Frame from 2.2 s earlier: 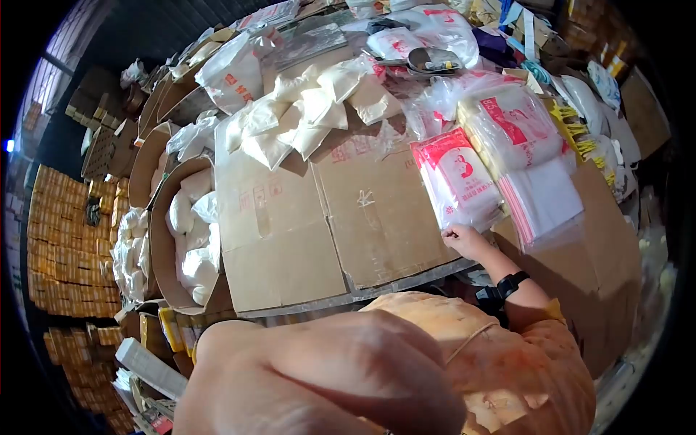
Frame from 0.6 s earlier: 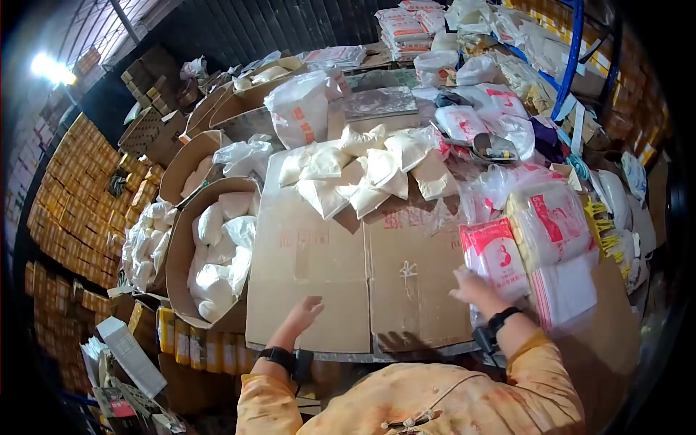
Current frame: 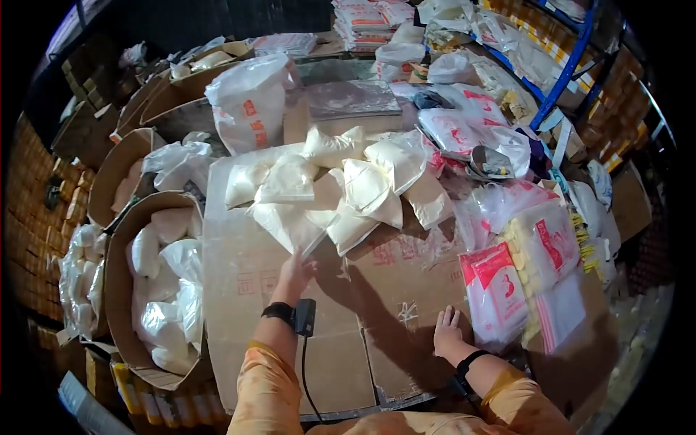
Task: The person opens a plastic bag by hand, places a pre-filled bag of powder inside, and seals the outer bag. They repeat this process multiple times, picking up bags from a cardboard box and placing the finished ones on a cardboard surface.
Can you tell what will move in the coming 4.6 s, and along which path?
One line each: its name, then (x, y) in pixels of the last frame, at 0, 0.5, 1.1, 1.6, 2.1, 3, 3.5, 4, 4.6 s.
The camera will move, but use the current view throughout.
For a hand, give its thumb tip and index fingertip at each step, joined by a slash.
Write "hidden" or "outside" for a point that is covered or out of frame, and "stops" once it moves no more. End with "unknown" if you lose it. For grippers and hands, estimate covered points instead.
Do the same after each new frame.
flat rectangular bag of powder: (291, 225) (320, 293) (324, 319) stops
wrinkled bag of powder: (371, 190) (371, 190) (371, 190) (370, 193) (381, 310) (394, 332) stops
plump bag of powder with white label: (398, 163) (398, 163) (398, 163) (398, 163) (398, 163) (387, 163) (375, 262) (370, 288) (370, 288)
smooth bag of powder: (428, 199) (428, 199) (428, 199) (428, 199) (428, 199) (428, 199) (428, 199) (428, 199) (423, 273)
left hand: (297, 248)/(307, 256) (319, 338)/(321, 350) (296, 340)/(284, 321) (295, 340)/(284, 321) unknown
right hand: (438, 350)/(444, 312) (432, 356)/(445, 311) (413, 252)/(413, 258) (392, 199)/(393, 206) (404, 323)/(411, 323) (398, 171)/(400, 179) (394, 260)/(391, 266) (438, 212)/(430, 225) (425, 303)/(421, 310)

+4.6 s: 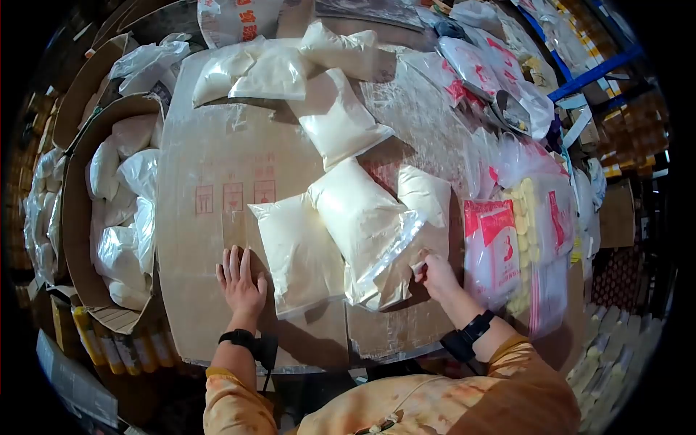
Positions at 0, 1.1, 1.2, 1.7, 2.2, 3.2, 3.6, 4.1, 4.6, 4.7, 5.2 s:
clear zip bag with red seal line: hidden hidden hidden hidden (565, 311) (491, 376) (493, 364) (484, 386) (490, 387) (495, 384) (495, 370)
left hand: (259, 276)/(246, 250) (240, 330)/(218, 303) (241, 343)/(215, 317) (463, 344)/(476, 321) (480, 363)/(489, 347) (493, 404)/(501, 387) (453, 373)/(450, 376) (481, 370)/(478, 374) (502, 368)/(496, 368) stops
right hand: (423, 249)/(418, 257) (556, 381)/(554, 381) (566, 362)/(565, 361) (540, 318)/(542, 310) (572, 322)/(566, 322) (522, 355)/(512, 338) (544, 330)/(540, 328) (503, 391)/(501, 385) (507, 384)/(505, 375) (511, 380)/(508, 373) (501, 366)/(498, 359)

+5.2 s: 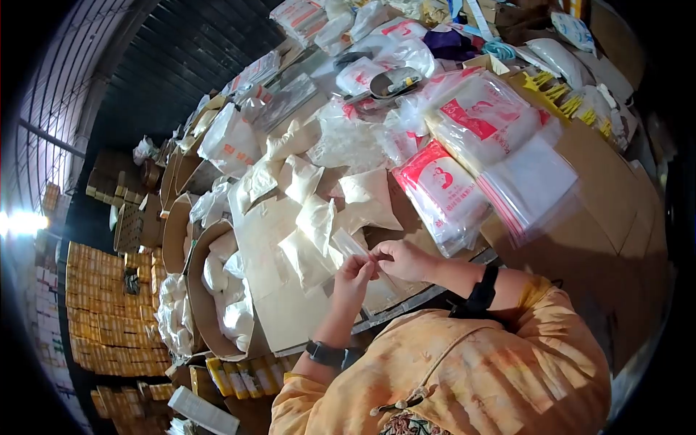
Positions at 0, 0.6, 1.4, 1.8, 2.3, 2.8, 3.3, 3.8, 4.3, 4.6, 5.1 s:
plump bag of powder with white label: (316, 222) (316, 222) (316, 222) (316, 222) (316, 222) (310, 230) (389, 259) (395, 260) (390, 267) (411, 270) (408, 278)
clear zip bag with red seal line: (368, 269) (351, 278) (321, 284) (322, 287) (307, 303) (302, 325) (314, 301) (326, 301) (326, 280) (363, 267) (361, 256)
left hand: (370, 262)/(373, 265) (353, 277)/(356, 277) (325, 281)/(334, 287) (314, 282)/(324, 290) (294, 311)/(290, 312) (281, 325)/(282, 324) (293, 301)/(290, 300) (311, 303)/(305, 305) (309, 266)/(306, 271) (347, 250)/(343, 255) (380, 268)/(374, 268)
right hand: (378, 265)/(372, 260) (358, 275)/(360, 271) (326, 284)/(329, 288) (329, 274)/(333, 280) (334, 243)/(344, 246) (313, 217)/(314, 219) (395, 240)/(398, 243) (393, 256)/(405, 246) (407, 280)/(397, 266) (408, 285)/(413, 278) (405, 261)/(412, 255)

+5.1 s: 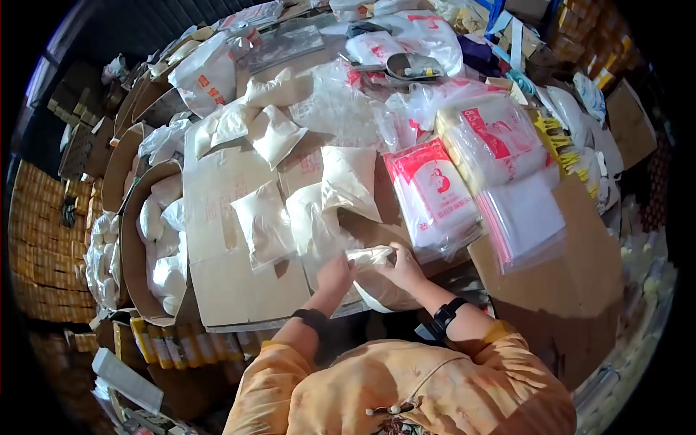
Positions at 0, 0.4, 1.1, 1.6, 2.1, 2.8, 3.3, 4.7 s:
plump bag of powder with white label: (380, 278) (379, 286) (384, 279) (379, 277) (378, 276) (372, 266) (375, 268) (373, 258)
clear zip bag with red seal line: (332, 241) (344, 243) (376, 229) (358, 231) (368, 241) (372, 243) (374, 255) (373, 259)
left hand: (351, 260)/(343, 258) (377, 251)/(375, 248) (362, 269)/(364, 257) (356, 258)/(356, 260) (349, 259)/(350, 261) (350, 260)/(353, 256) (350, 267)/(354, 267) (350, 270)/(352, 274)
right hand: (384, 260)/(391, 254) (380, 261)/(377, 258) (403, 263)/(400, 257) (383, 255)/(382, 247) (393, 260)/(387, 258) (391, 252)/(382, 254) (393, 251)/(385, 254) (396, 254)/(390, 250)

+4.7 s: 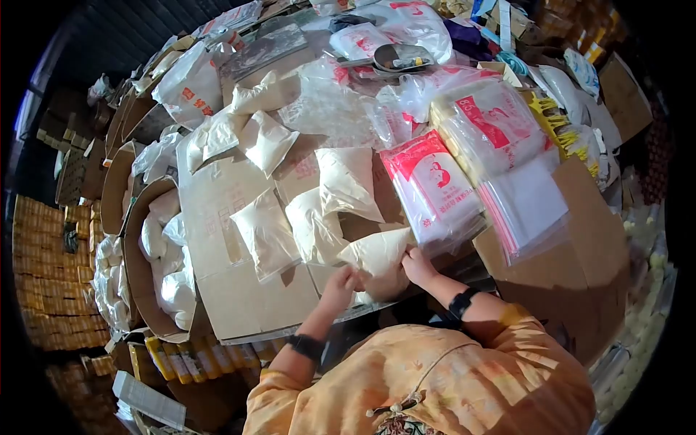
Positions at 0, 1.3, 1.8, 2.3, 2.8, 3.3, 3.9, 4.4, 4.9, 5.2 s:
plump bag of powder with white label: (378, 261) (366, 264) (372, 272) (372, 274) (372, 278) (375, 279) (372, 280) (375, 275) stops
clear zip bag with red seal line: (378, 262) (366, 270) (372, 275) (374, 276) (372, 280) (375, 280) (375, 281) (376, 276) stops
left hand: (357, 276)/(359, 279) (353, 294)/(356, 284) (349, 299)/(350, 294) (350, 308)/(350, 305) (345, 308)/(345, 304) (353, 319)/(354, 315) (346, 316)/(347, 311) (354, 305)/(350, 300) stops
right hand: (401, 254)/(395, 250) (392, 278)/(392, 277) (404, 265)/(406, 265) (405, 250)/(408, 246) (397, 252)/(399, 250) (395, 249)/(395, 248) (407, 251)/(403, 246) (401, 262)/(398, 251) (408, 249)/(411, 245) (405, 254)/(408, 246)

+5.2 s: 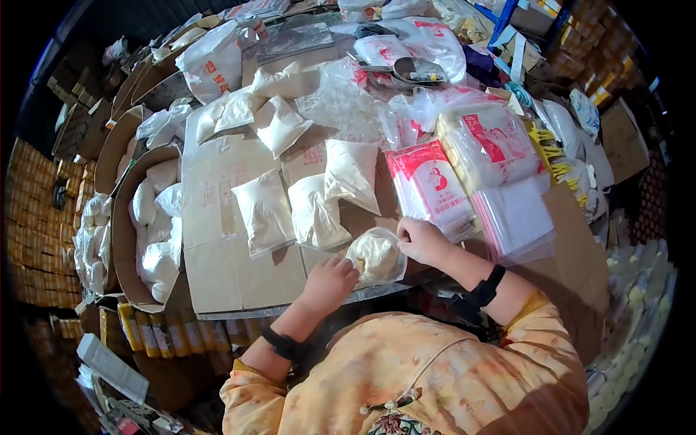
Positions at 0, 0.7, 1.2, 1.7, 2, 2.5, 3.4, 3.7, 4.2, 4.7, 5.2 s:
plump bag of powder with white label: (374, 256) (371, 255) (372, 255) (365, 260) (364, 260) (365, 256) (361, 255) (357, 257) (353, 265) (354, 265) hidden
clear zip bag with red seal line: (376, 257) (373, 256) (373, 257) (366, 264) (364, 263) (364, 259) (361, 255) (356, 258) (349, 266) (349, 266) (345, 272)
left hand: (353, 282)/(350, 278) (339, 281)/(336, 280) (343, 281)/(339, 277) (328, 277)/(326, 275) (331, 285)/(325, 261) (351, 268)/(351, 261) (329, 257)/(332, 257) (325, 257)/(327, 260) (328, 263)/(325, 259) stops
right hand: (403, 238)/(407, 231) (418, 232)/(412, 228) (410, 243)/(410, 241) (411, 249)/(414, 250) (408, 258)/(399, 237) (380, 259)/(375, 247) (386, 241)/(387, 239) (365, 245)/(368, 239) (336, 255)/(340, 254) stops

